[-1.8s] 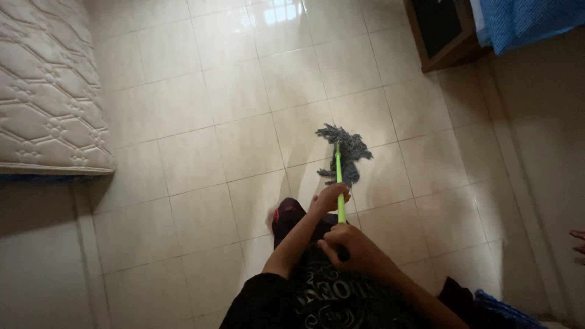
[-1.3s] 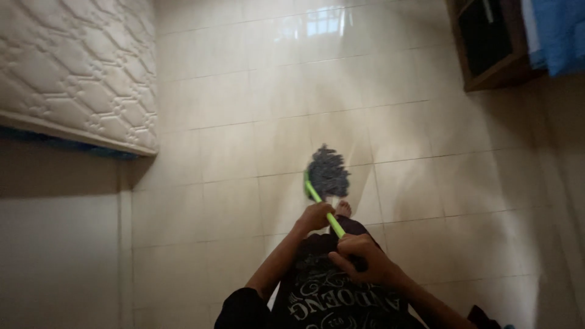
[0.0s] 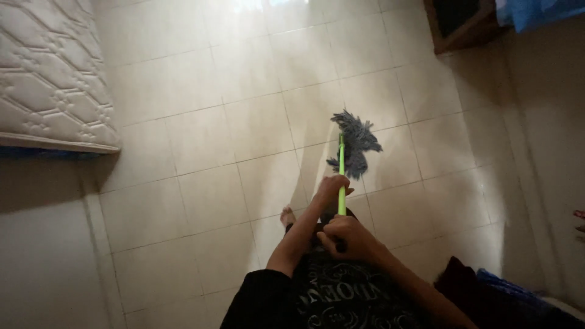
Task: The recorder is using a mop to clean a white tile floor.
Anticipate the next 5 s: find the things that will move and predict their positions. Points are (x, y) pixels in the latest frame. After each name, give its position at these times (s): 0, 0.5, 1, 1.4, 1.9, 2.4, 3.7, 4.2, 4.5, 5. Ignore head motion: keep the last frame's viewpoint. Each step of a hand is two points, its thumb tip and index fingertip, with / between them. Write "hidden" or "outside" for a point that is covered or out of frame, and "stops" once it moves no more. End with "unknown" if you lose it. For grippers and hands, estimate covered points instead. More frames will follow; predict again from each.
green-handled mop with gray strings: (342, 159) (278, 181) (250, 187) (307, 180) (339, 171) (307, 182) (278, 207) (302, 194) (276, 206) (243, 200)
left hand: (351, 189)/(344, 188) (304, 202)/(303, 199) (301, 201)/(289, 205) (345, 199)/(336, 203) (357, 197)/(349, 193) (332, 205)/(326, 206) (314, 238)/(307, 235) (314, 217)/(309, 214) (303, 234)/(301, 232) (281, 213)/(279, 212)
right hand: (321, 237)/(335, 240) (299, 239)/(320, 242) (297, 228)/(304, 231) (338, 234)/(339, 233) (333, 241)/(347, 243) (302, 252)/(320, 254) (287, 277)/(301, 283) (274, 269)/(283, 269) (274, 277)/(291, 278) (284, 247)/(298, 247)

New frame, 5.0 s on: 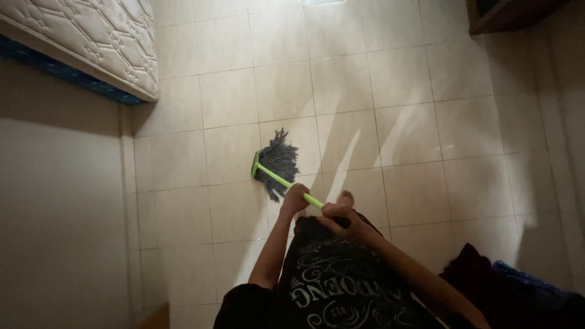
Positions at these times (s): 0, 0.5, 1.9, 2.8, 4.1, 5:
green-handled mop with gray strings: (277, 176) (335, 172) (256, 151) (346, 131) (293, 129) (321, 107)
left hand: (310, 198)/(307, 197) (368, 202)/(365, 199) (295, 178)/(290, 176) (358, 165)/(353, 164) (332, 163)/(329, 161) (332, 156)/(335, 150)
right hand: (320, 221)/(334, 223) (373, 223)/(385, 224) (291, 177)/(300, 176) (323, 196)/(336, 198) (325, 163)/(333, 165) (313, 148)/(331, 151)

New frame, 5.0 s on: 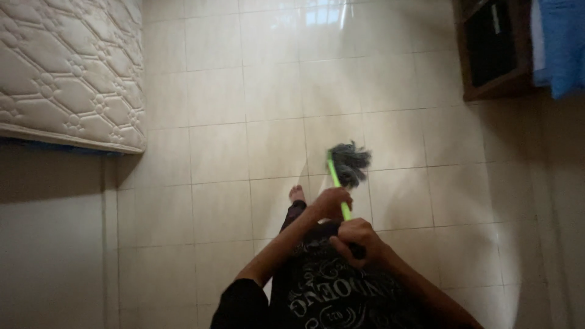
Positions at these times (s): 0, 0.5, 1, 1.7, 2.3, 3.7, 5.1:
green-handled mop with gray strings: (337, 175) (240, 159) (286, 159) (311, 164) (228, 145) (298, 114) (343, 97)
left hand: (344, 215)/(347, 210) (275, 188)/(269, 189) (316, 201)/(316, 193) (319, 200)/(318, 198) (263, 185)/(262, 184) (313, 160)/(312, 157) (355, 132)/(353, 130)
right hand: (334, 239)/(353, 245) (270, 207)/(282, 211) (292, 225)/(309, 229) (285, 227)/(303, 229) (260, 201)/(277, 200) (292, 171)/(310, 172) (330, 141)/(343, 142)

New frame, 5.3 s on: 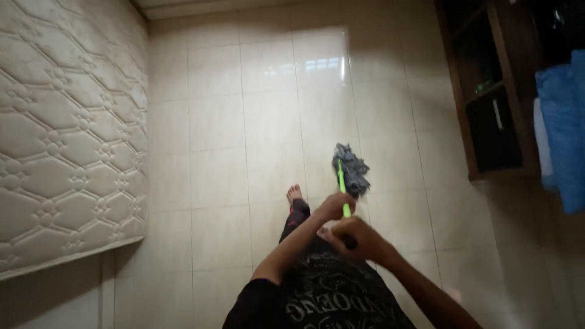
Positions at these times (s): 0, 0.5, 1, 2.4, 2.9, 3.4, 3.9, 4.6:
green-handled mop with gray strings: (343, 181) (257, 156) (246, 151) (241, 140) (276, 141) (336, 131) (283, 135) (262, 138)
left hand: (351, 212)/(350, 210) (285, 188)/(285, 187) (285, 187)/(283, 184) (276, 176)/(274, 174) (315, 176)/(313, 172) (344, 165)/(341, 165) (305, 175)/(303, 172) (303, 174)/(298, 172)
right hand: (327, 239)/(339, 243) (276, 199)/(292, 201) (278, 192)/(292, 196) (266, 181)/(281, 182) (300, 179)/(318, 180) (299, 180)/(310, 181) (282, 174)/(298, 176) (295, 178)/(311, 182)

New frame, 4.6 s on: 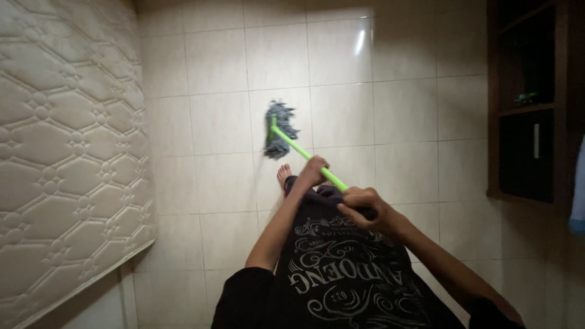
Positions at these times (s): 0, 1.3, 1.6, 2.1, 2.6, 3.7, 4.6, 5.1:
green-handled mop with gray strings: (292, 143) (266, 107) (250, 102) (310, 97) (332, 90) (275, 70) (322, 55) (252, 67)
left hand: (330, 175)/(326, 173) (297, 145)/(297, 143) (288, 136)/(289, 137) (338, 133)/(331, 136) (340, 126)/(332, 130) (310, 113)/(307, 118) (337, 95)/(332, 100) (288, 105)/(287, 106)
right hand: (341, 209)/(359, 215) (319, 150)/(322, 157) (304, 133)/(308, 143) (315, 151)/(322, 153) (305, 153)/(317, 151) (317, 111)/(323, 112) (324, 100)/(336, 99) (311, 94)/(315, 102)

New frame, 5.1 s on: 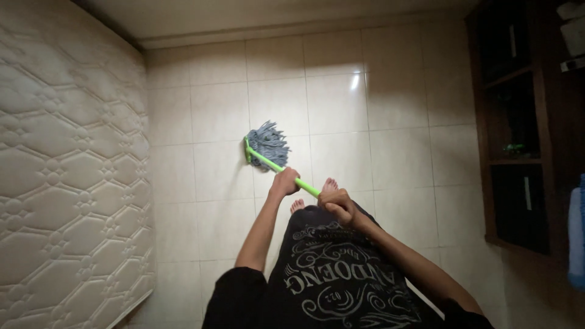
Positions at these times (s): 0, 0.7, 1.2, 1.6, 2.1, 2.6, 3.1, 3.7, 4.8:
green-handled mop with gray strings: (267, 159) (350, 152) (361, 132) (287, 118) (257, 108) (331, 97) (327, 94) (248, 104) (344, 87)
left hand: (300, 183)/(299, 184) (365, 180)/(360, 181) (364, 167)/(358, 168) (310, 154)/(307, 153) (289, 139)/(288, 143) (345, 130)/(339, 135) (336, 129)/(329, 133) (283, 138)/(281, 139) (343, 129)/(336, 131)
right hand: (329, 205)/(332, 209) (360, 214)/(373, 216) (342, 196)/(355, 198) (322, 156)/(330, 162) (302, 141)/(310, 148) (311, 141)/(321, 147) (308, 144)/(318, 148) (302, 135)/(308, 143) (299, 142)/(318, 143)

